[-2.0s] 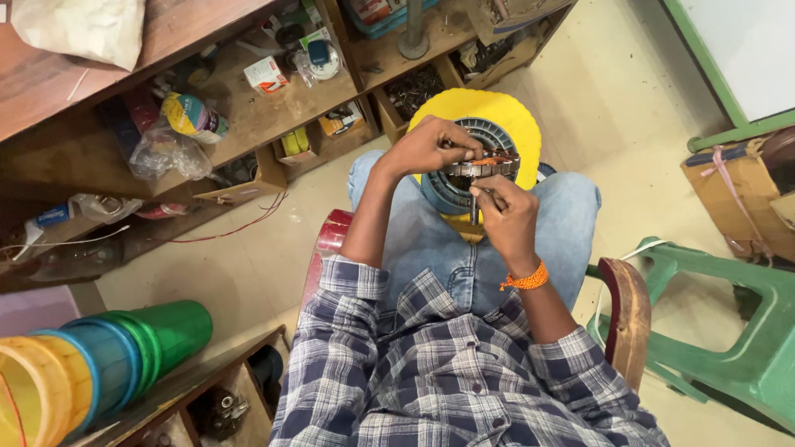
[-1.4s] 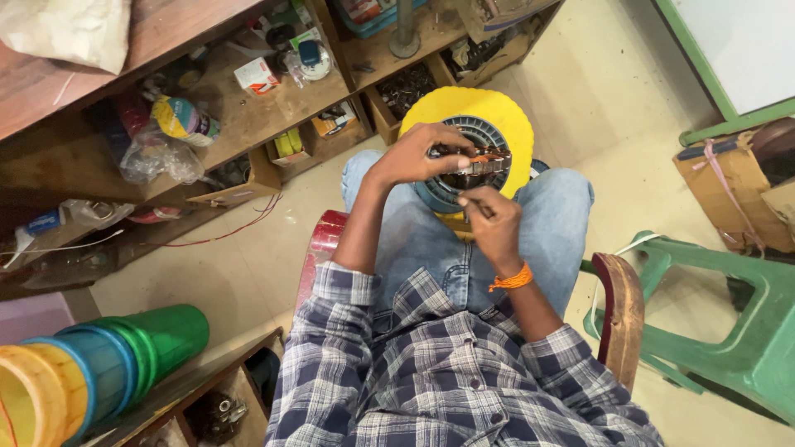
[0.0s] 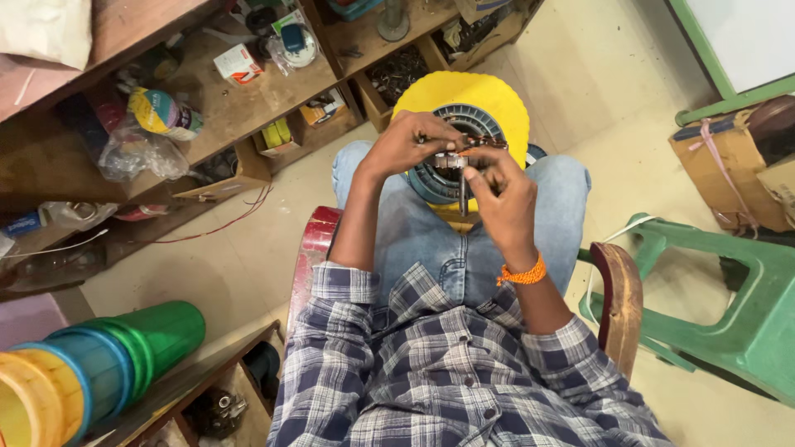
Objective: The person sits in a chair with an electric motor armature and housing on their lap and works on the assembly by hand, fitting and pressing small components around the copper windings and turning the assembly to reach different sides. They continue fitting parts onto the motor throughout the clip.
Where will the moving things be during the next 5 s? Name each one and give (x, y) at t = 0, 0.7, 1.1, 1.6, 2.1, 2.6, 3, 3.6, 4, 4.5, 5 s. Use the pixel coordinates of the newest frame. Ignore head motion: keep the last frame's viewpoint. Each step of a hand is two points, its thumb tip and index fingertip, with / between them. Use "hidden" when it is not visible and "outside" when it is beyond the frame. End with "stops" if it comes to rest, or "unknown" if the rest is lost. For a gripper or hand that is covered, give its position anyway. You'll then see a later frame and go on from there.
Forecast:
thin dark wire-winding tool: (488, 178) (493, 207) (512, 172) (498, 131) (475, 187) (512, 205) (499, 144) (504, 151) (477, 189) (528, 194) (501, 136)
left hand: (451, 146)/(460, 138) (461, 181)/(460, 151) (469, 174)/(460, 142) (475, 147)/(461, 135) (455, 148)/(462, 139) (470, 176)/(458, 146) (473, 171)/(463, 141) (466, 142)/(469, 135) (451, 150)/(459, 141) (470, 176)/(467, 145) (478, 174)/(469, 140)
right hand: (470, 172)/(474, 159) (478, 196)/(482, 194) (494, 170)/(500, 167) (479, 124)/(486, 120) (457, 179)/(462, 175) (493, 193)/(493, 187) (483, 139)/(485, 135) (482, 143)/(488, 139) (460, 182)/(464, 176) (508, 188)/(511, 183) (480, 133)/(485, 130)

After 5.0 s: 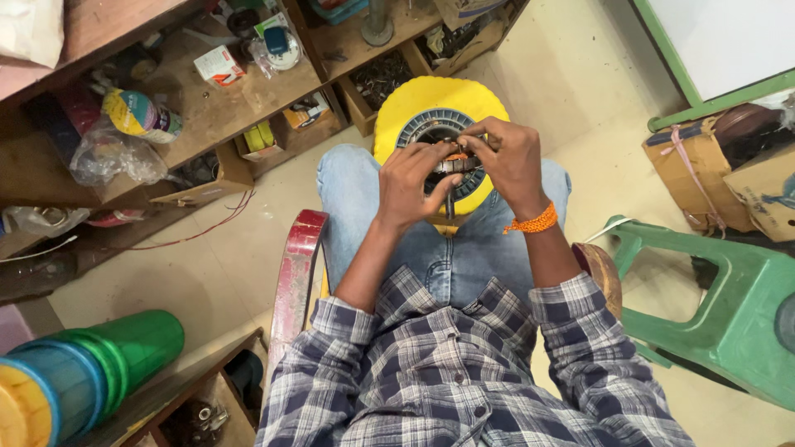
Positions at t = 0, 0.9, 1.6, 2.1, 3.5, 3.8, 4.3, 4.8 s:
thin dark wire-winding tool: (484, 140) (461, 203) (484, 143) (490, 139) (492, 139) (496, 140) (466, 201) (500, 164)
left hand: (462, 177)/(453, 144) (445, 168)/(448, 148) (460, 175)/(453, 139) (462, 141)/(467, 136) (469, 157)/(454, 140) (462, 146)/(470, 138) (444, 167)/(442, 152) (452, 178)/(442, 148)
right hand: (464, 137)/(468, 134) (447, 194)/(449, 194) (465, 138)/(468, 136) (468, 134)/(477, 136) (471, 137)/(474, 131) (473, 134)/(480, 132) (451, 192)/(456, 192) (480, 163)/(486, 157)

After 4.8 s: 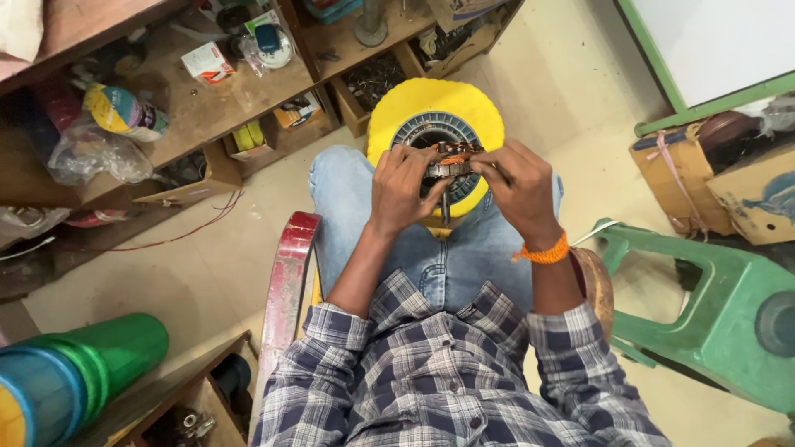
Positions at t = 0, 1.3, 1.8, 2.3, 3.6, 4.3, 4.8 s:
thin dark wire-winding tool: (494, 168) (481, 205) (488, 152) (484, 143) (484, 149) (479, 183) (464, 206)
left hand: (446, 181)/(436, 151) (450, 188)/(437, 161) (452, 181)/(438, 157) (462, 146)/(461, 140) (460, 185)/(448, 156) (438, 169)/(443, 160) (440, 174)/(442, 158)
right hand: (474, 166)/(480, 160) (464, 195)/(469, 195) (468, 148)/(472, 143) (463, 139)/(472, 136) (466, 146)/(468, 142) (458, 177)/(461, 167) (450, 202)/(454, 199)

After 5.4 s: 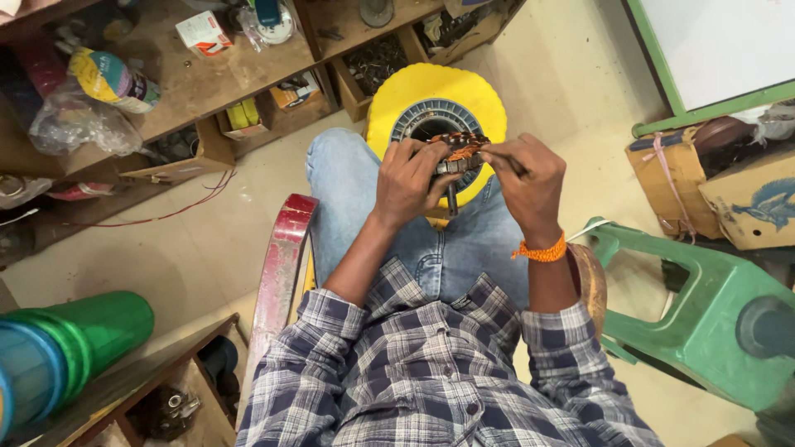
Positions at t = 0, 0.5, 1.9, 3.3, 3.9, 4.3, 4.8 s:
thin dark wire-winding tool: (508, 160) (495, 131) (500, 147) (489, 148) (476, 121) (467, 174) (487, 199)
left hand: (458, 176)/(446, 147) (469, 139)/(468, 136) (455, 174)/(462, 141) (449, 173)/(447, 143) (454, 138)/(447, 117) (432, 147)/(440, 140) (460, 176)/(449, 145)
right hand: (485, 153)/(489, 147) (473, 130)/(481, 126) (479, 141)/(481, 136) (467, 148)/(471, 143) (452, 120)/(467, 112) (449, 171)/(454, 166) (470, 192)/(475, 190)

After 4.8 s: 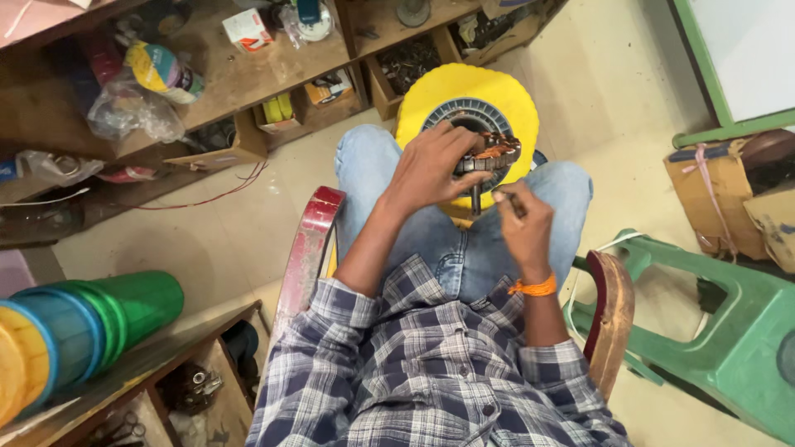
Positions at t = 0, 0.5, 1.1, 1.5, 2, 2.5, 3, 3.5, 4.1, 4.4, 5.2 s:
thin dark wire-winding tool: (513, 202) (523, 150) (523, 151) (488, 197) (546, 192) (530, 152) (511, 133) (505, 183) (534, 207) (543, 166) (504, 134)
left hand: (487, 178)/(478, 145) (484, 172)/(476, 144) (481, 144)/(487, 136) (465, 153)/(475, 141) (481, 178)/(474, 149) (484, 177)/(476, 147) (492, 152)/(468, 147) (465, 155)/(470, 146) (483, 182)/(488, 146) (483, 182)/(488, 151) (479, 156)/(469, 137)
right hand: (497, 194)/(501, 192) (501, 147)/(508, 141) (498, 144)/(506, 140) (471, 190)/(474, 185) (523, 181)/(529, 179) (504, 147)/(509, 141) (487, 129)/(495, 126) (481, 175)/(488, 173) (517, 198)/(517, 195) (522, 155)/(528, 156) (481, 130)/(488, 128)

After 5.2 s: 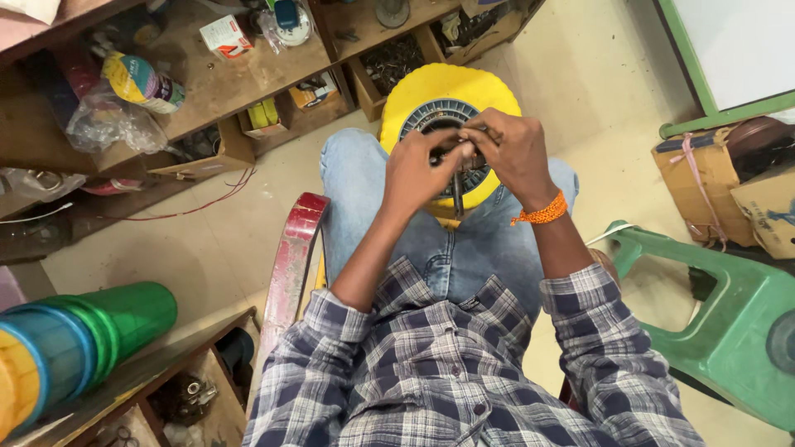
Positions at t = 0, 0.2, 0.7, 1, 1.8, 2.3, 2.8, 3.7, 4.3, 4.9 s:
thin dark wire-winding tool: (487, 133) (497, 132) (480, 183) (484, 203) (505, 151) (511, 142) (473, 195) (512, 156) (520, 136) (473, 186)
left hand: (464, 155)/(453, 137) (474, 141)/(479, 133) (451, 151)/(459, 141) (454, 175)/(456, 149) (469, 179)/(475, 147) (480, 143)/(490, 134) (450, 145)/(464, 138) (470, 176)/(472, 139) (485, 140)/(488, 134) (456, 148)/(465, 134)
right hand: (464, 130)/(471, 127) (473, 128)/(486, 126) (461, 175)/(466, 174) (471, 192)/(471, 192) (485, 147)/(490, 142) (487, 134)/(499, 132) (458, 186)/(461, 186) (490, 149)/(496, 146) (498, 129)/(508, 131) (457, 177)/(461, 174)

